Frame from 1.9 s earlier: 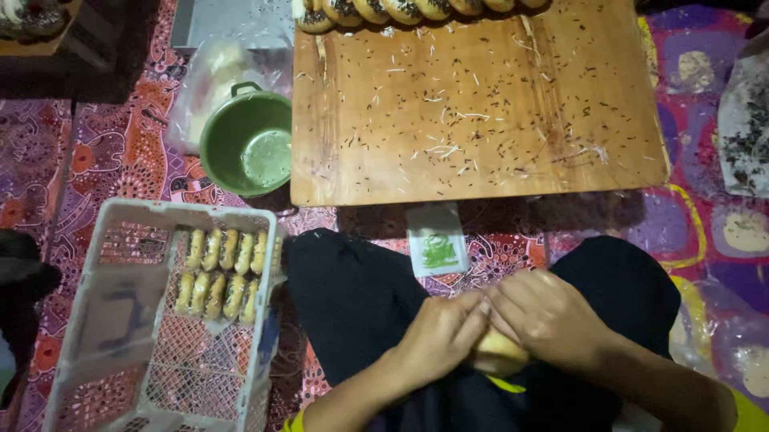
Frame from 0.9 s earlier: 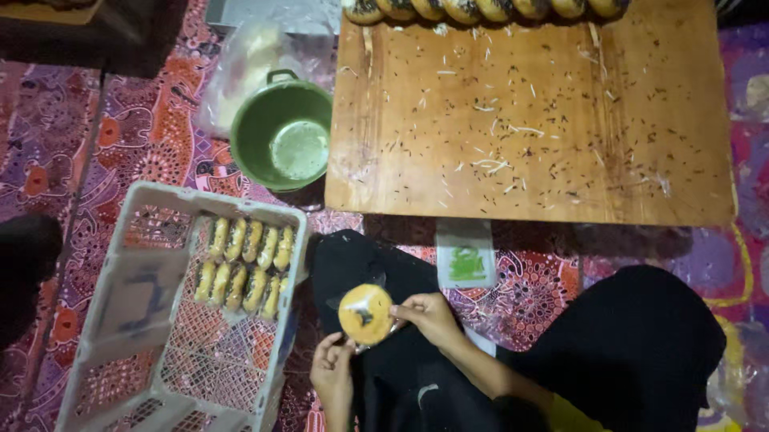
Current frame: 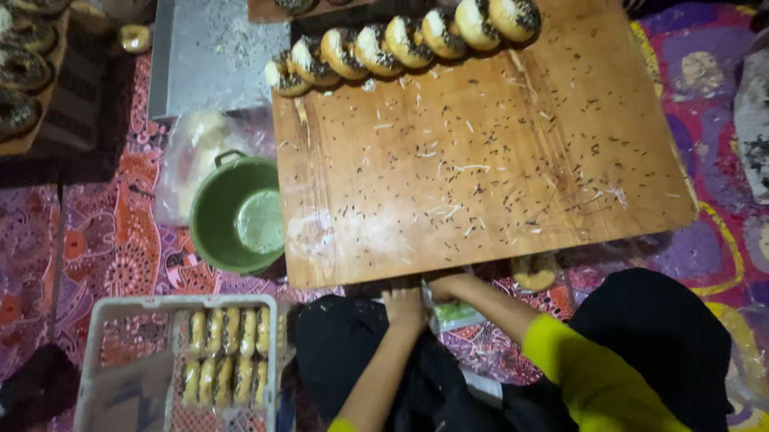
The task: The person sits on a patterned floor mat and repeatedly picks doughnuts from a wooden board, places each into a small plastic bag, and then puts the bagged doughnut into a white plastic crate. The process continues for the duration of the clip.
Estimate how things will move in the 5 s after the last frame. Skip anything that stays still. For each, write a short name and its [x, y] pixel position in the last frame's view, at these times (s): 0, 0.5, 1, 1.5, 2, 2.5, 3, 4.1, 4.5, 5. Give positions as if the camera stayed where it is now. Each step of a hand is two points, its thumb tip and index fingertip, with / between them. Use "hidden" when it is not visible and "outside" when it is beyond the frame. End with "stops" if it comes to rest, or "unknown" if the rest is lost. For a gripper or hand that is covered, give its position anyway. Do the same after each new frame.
doughnut with chocolate sprinkles and cheese: [514, 16] [514, 16] [547, 82] [534, 250] [494, 292] [551, 407] outside [550, 297] [553, 282] [553, 282]
small clear plastic bag with green print: hidden [324, 321] [314, 333] [412, 239] [491, 293] [552, 403] outside [550, 297] [553, 282] [553, 282]
left hand: [428, 307]/[412, 271] [305, 316]/[329, 303] [292, 316]/[316, 304] [374, 241]/[403, 222] [486, 295]/[487, 281] [523, 368]/[538, 358] outside [455, 356]/[439, 328] [441, 322]/[425, 291] [339, 318]/[365, 304]
right hand: [432, 285]/[422, 264] [495, 98]/[518, 64] [545, 109]/[606, 35] [534, 269]/[648, 179] [515, 349]/[619, 280] [583, 386]/[565, 361] outside/[526, 431] [548, 296]/[564, 293] [429, 298]/[424, 276] [472, 235]/[464, 211]

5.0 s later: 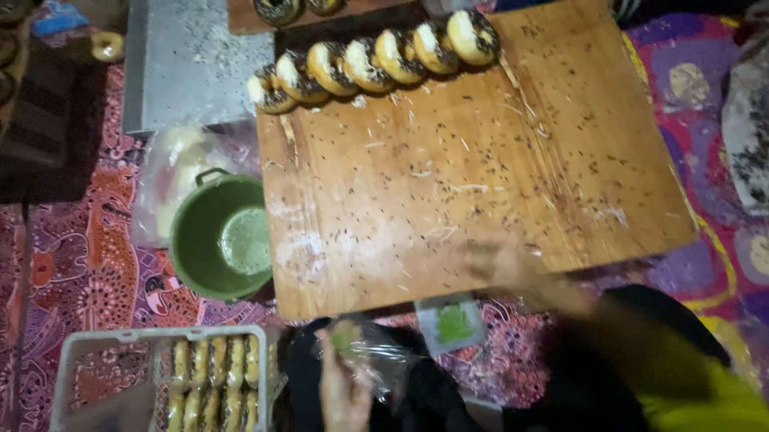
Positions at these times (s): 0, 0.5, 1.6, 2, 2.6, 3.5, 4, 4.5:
doughnut with chocolate sprinkles and cheese: [542, 289] [542, 289] [542, 289] [542, 289] [542, 289] [542, 289] [399, 417] outside
doughnut with chocolate sprinkles and cheese: [473, 37] [513, 97] [452, 303] [493, 357] outside [412, 371] [528, 314] outside
small clear plastic bag with green print: [542, 289] [542, 289] [542, 289] [542, 289] [542, 289] [542, 289] [399, 417] outside
small clear plastic bag with green print: [367, 354] [330, 352] [449, 316] [495, 373] outside [413, 373] [526, 316] outside
left hand: [326, 335]/[352, 319] [300, 329]/[324, 314] [446, 319]/[447, 302] [465, 361]/[456, 336] outside [403, 415]/[399, 402] [526, 330]/[486, 314] outside
right hand: [459, 249]/[450, 223] [500, 114]/[549, 39] [483, 380]/[545, 296] [519, 373]/[513, 358] outside/[559, 393] [445, 379]/[441, 360] [546, 324]/[544, 309] outside/[435, 431]

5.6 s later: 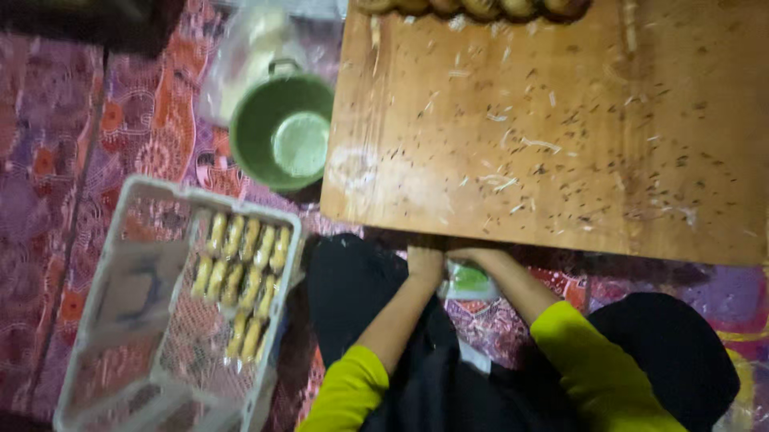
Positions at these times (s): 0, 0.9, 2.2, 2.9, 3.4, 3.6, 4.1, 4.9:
doughnut with chocolate sprinkles and cheese: [565, 6] outside [474, 246] [501, 369] [454, 356] [383, 294] [545, 263] [566, 262]
small clear plastic bag with green print: [466, 278] [336, 262] [468, 219] [498, 332] [460, 340] [388, 285] [547, 261] [566, 262]
left hand: [444, 256]/[440, 236] [277, 217]/[294, 206] [478, 246]/[494, 241] [487, 396]/[505, 385] [400, 342]/[423, 339] [353, 339]/[352, 336] [440, 280]/[435, 255] [373, 259]/[390, 249]
right hand: [440, 242]/[442, 229] outside [497, 307]/[581, 261] [568, 364]/[573, 331] [464, 333]/[451, 329] [411, 318]/[412, 317] [538, 260]/[559, 258] [419, 316]/[412, 278]

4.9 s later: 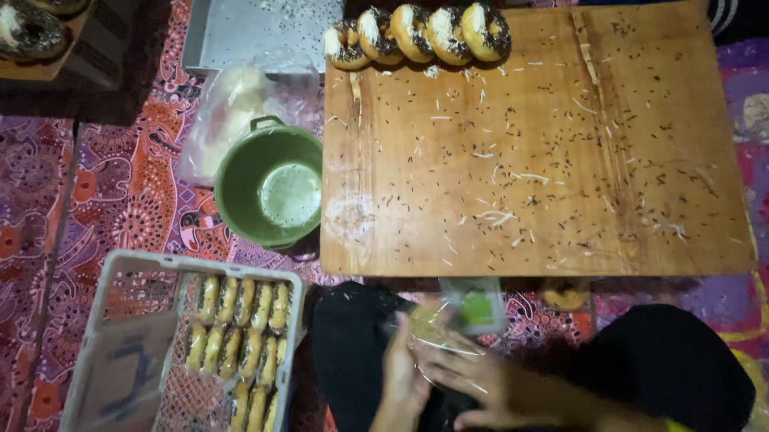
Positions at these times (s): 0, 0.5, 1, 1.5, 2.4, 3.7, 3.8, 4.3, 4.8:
doughnut with chocolate sprinkles and cheese: [485, 32] [506, 50] [537, 131] [513, 311] [574, 388] [411, 421] [463, 409] [588, 305] [588, 305]
small clear plastic bag with green print: [440, 340] [355, 316] [403, 253] [490, 295] [591, 411] [413, 425] [464, 413] [588, 305] [588, 305]
left hand: [398, 317]/[412, 304] [327, 306]/[348, 293] [363, 253]/[389, 233] [481, 296]/[479, 278] [545, 371]/[546, 352] outside outside/[433, 424] [476, 315]/[474, 306] [511, 355]/[493, 321]
right hand: [455, 378]/[442, 336] [481, 68]/[557, 16] [505, 165]/[603, 100] [523, 357]/[625, 279] [606, 385]/[598, 368] [442, 417]/[442, 401] [484, 401]/[479, 373] [557, 329]/[567, 303] [520, 354]/[517, 343]

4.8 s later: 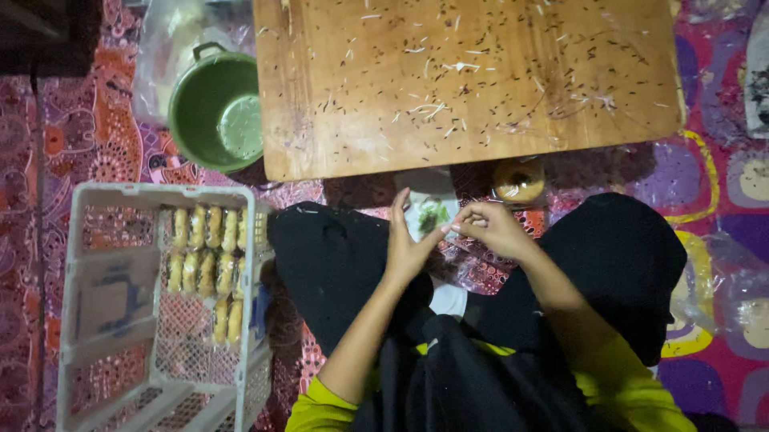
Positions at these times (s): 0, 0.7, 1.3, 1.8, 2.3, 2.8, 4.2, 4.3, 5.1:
doughnut with chocolate sprinkles and cheese: outside outside outside outside outside outside [450, 171] [447, 154] [520, 315]
small clear plastic bag with green print: [435, 222] [439, 222] [421, 232] [406, 225] [305, 190] [308, 220] [416, 154] [444, 155] [530, 307]
left hand: [443, 229]/[425, 201] [433, 241]/[414, 211] [406, 218]/[430, 217] [368, 190]/[384, 196] [255, 157]/[286, 147] [258, 189]/[282, 177] [428, 155]/[430, 151] [446, 153]/[449, 148] [506, 279]/[513, 270]
right hand: [456, 231]/[455, 224] [474, 249]/[470, 237] [419, 257]/[415, 225] [410, 234]/[404, 236] [354, 38]/[360, 3] [406, 4]/outside [450, 199]/[530, 99] [460, 195]/[550, 101] [567, 255]/[572, 224]

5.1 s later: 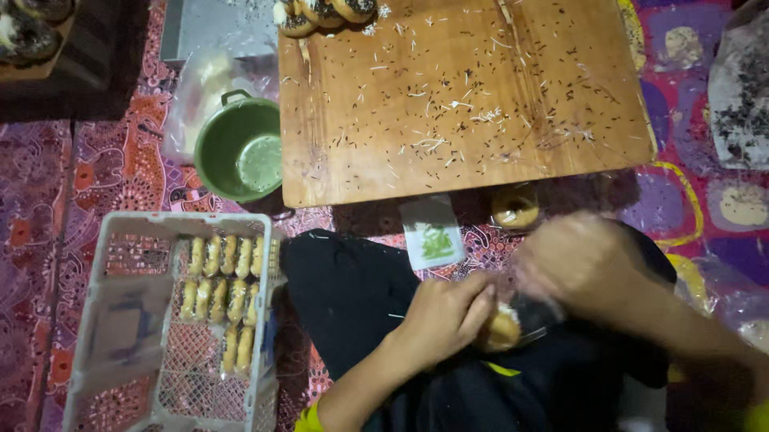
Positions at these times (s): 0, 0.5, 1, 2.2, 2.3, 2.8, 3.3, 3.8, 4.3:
doughnut with chocolate sprinkles and cheese: hidden hidden hidden [171, 402] [171, 393] [206, 341] stops
doughnut with chocolate sprinkles and cheese: [514, 208] [514, 208] [514, 208] [150, 398] [151, 389] [191, 340] stops
doughnut with chocolate sprinkles and cheese: [499, 326] [466, 315] [375, 284] [138, 390] [135, 387] [173, 337] stops
doughnut with chocolate sprinkles and cheese: [353, 6] [353, 6] [353, 6] [353, 6] [353, 6] [353, 6] [353, 6] [353, 6] [386, 67]
small clear plastic bag with green print: hidden hidden hidden [171, 402] [171, 393] [206, 341] stops
small clear plastic bag with green print: [514, 208] [514, 208] [514, 208] [150, 398] [151, 389] [191, 340] stops
small clear plastic bag with green print: [509, 322] [468, 315] [376, 284] [140, 389] [136, 387] [173, 337] stops
small clear plastic bag with green print: hidden hidden hidden hidden hidden hidden [434, 257] [296, 241] [296, 249]
left hand: [480, 287]/[488, 280] [426, 268]/[452, 246] [355, 309]/[354, 305] [180, 411]/[95, 387] [181, 392]/[111, 374] [307, 284]/[295, 276] [413, 251]/[404, 222] [261, 228]/[283, 217] [260, 233]/[286, 220]
right hand: [537, 268]/[538, 240] [467, 303]/[457, 288] [398, 280]/[401, 282] [418, 303]/[409, 285] [429, 298]/[420, 283] [556, 251]/[568, 241] [419, 243]/[423, 233] [345, 59]/[366, 47] [374, 85]/[412, 11]

